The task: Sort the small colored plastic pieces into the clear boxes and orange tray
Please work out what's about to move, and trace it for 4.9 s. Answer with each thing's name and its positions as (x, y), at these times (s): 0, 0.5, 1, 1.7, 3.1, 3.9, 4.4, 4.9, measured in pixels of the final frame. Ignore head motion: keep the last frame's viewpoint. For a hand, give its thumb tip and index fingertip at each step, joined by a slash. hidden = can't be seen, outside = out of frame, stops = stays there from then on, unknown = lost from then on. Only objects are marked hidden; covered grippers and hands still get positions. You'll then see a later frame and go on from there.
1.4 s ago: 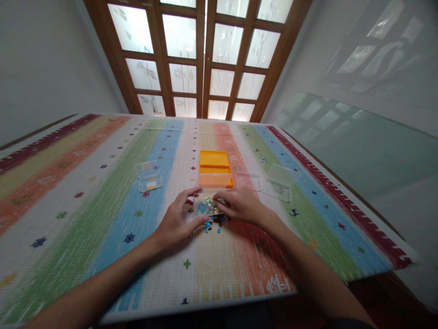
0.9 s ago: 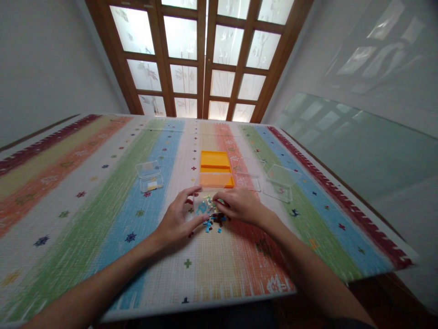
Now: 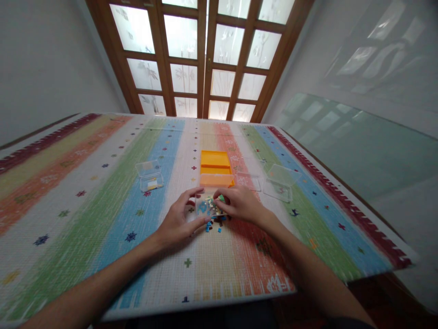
clear hinged box with cream pieces: (208, 204) (203, 193) (192, 183) (190, 184) (184, 176) (180, 174) stops
left hand: (208, 216)/(204, 191) (199, 204)/(193, 181) (191, 193)/(182, 174) (190, 193)/(180, 174) (181, 186)/(178, 174) (177, 184)/(175, 186) (177, 184)/(174, 187) (185, 189)/(188, 180)
right hand: (216, 201)/(215, 201) (228, 182)/(232, 198) (233, 206)/(229, 204) (243, 216)/(228, 210) (240, 213)/(236, 213) (241, 211)/(239, 211) (241, 210)/(242, 210) (232, 206)/(222, 204)

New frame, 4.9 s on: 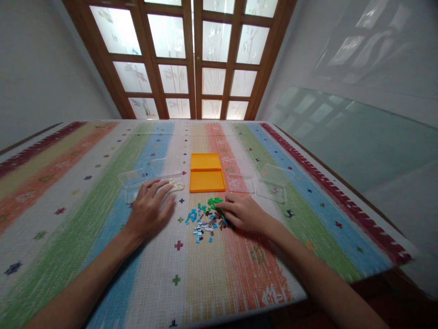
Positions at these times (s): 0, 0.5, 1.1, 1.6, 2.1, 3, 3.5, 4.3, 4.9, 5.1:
small cream plastic piece: hidden hidden hidden hidden hidden hidden hidden hidden (217, 201) (203, 189)
left hand: (172, 198)/(175, 188) (197, 221)/(205, 211) (212, 204)/(215, 202) (213, 205)/(218, 203) (215, 205)/(218, 201) (216, 204)/(215, 207) (219, 206)/(221, 209) (215, 209)/(221, 214) (216, 206)/(225, 204) (202, 192)/(207, 189)
right hand: (224, 212)/(214, 210) (226, 206)/(221, 208) (224, 208)/(215, 207) (224, 204)/(212, 198) (225, 204)/(216, 200) (228, 202)/(223, 202) (229, 201)/(224, 202) (228, 203)/(225, 205) stops

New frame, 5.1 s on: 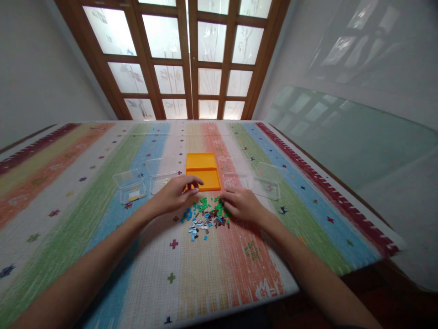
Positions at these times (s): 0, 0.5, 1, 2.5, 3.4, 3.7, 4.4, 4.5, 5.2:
small cream plastic piece: (198, 188) (172, 180) (172, 180) hidden hidden hidden hidden hidden hidden
left hand: (197, 191)/(202, 188) (171, 180)/(174, 179) (171, 179)/(175, 179) (172, 180)/(175, 184) (173, 179)/(177, 181) (179, 185)/(185, 186) (184, 213)/(192, 206) stops

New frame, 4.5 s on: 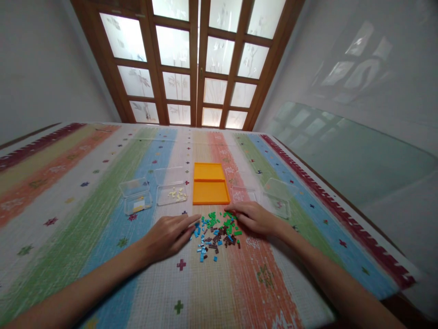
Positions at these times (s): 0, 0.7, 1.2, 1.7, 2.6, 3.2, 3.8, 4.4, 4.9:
left hand: (193, 229)/(202, 218) (192, 232)/(201, 218) (193, 231)/(200, 223) (194, 231)/(198, 226) (194, 231)/(198, 226) (194, 231)/(197, 227) (194, 230)/(197, 228) (193, 231)/(197, 228) (197, 224)/(201, 221)
right hand: (238, 217)/(224, 214) (237, 220)/(225, 213) (236, 221)/(229, 218) (237, 220)/(235, 221) (240, 221)/(237, 221) (239, 226)/(240, 224) (237, 222)/(236, 220) (228, 210)/(226, 211) (220, 217)/(219, 219)

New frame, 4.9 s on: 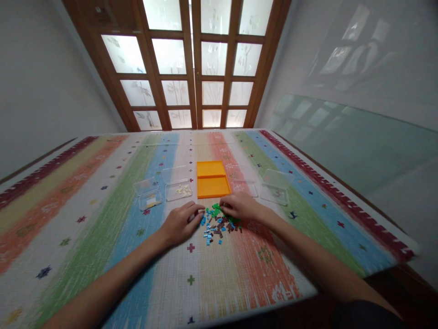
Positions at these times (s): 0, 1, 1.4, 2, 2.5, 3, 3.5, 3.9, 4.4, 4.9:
small green plastic piece: hidden hidden hidden hidden hidden hidden hidden hidden (214, 203) (219, 192)
left hand: (201, 215)/(205, 213) (202, 205)/(201, 206) (200, 201)/(201, 201) (205, 183)/(210, 181) (199, 186)/(207, 178) (199, 188)/(206, 182) (202, 189)/(206, 185) (203, 189)/(207, 186) (206, 203)/(209, 206) (208, 209)/(211, 212)
right hand: (222, 209)/(222, 211) (213, 187)/(213, 188) (220, 195)/(215, 193) (219, 203)/(215, 205) (217, 203)/(215, 205) (218, 201)/(215, 203) (222, 189)/(220, 189) (221, 194)/(215, 195) (219, 203)/(212, 207) (222, 185)/(218, 186)

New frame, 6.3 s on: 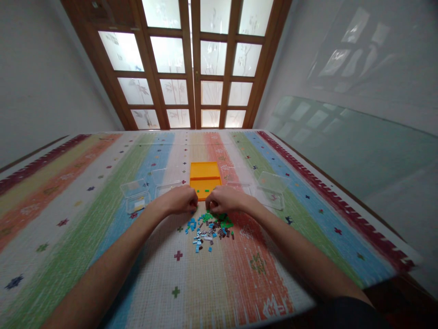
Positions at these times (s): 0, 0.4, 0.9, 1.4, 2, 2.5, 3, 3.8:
left hand: (191, 208)/(194, 213) (197, 191)/(198, 193) (198, 186)/(198, 187) (199, 185)/(199, 186) (201, 208)/(204, 214) (201, 212)/(208, 216) (200, 214)/(208, 216) (198, 217)/(206, 221)
right hand: (214, 209)/(207, 211) (212, 187)/(210, 188) (214, 184)/(211, 183) (214, 186)/(211, 186) (212, 186)/(213, 187) (215, 185)/(215, 187) (214, 184)/(214, 184) (215, 182)/(215, 181)

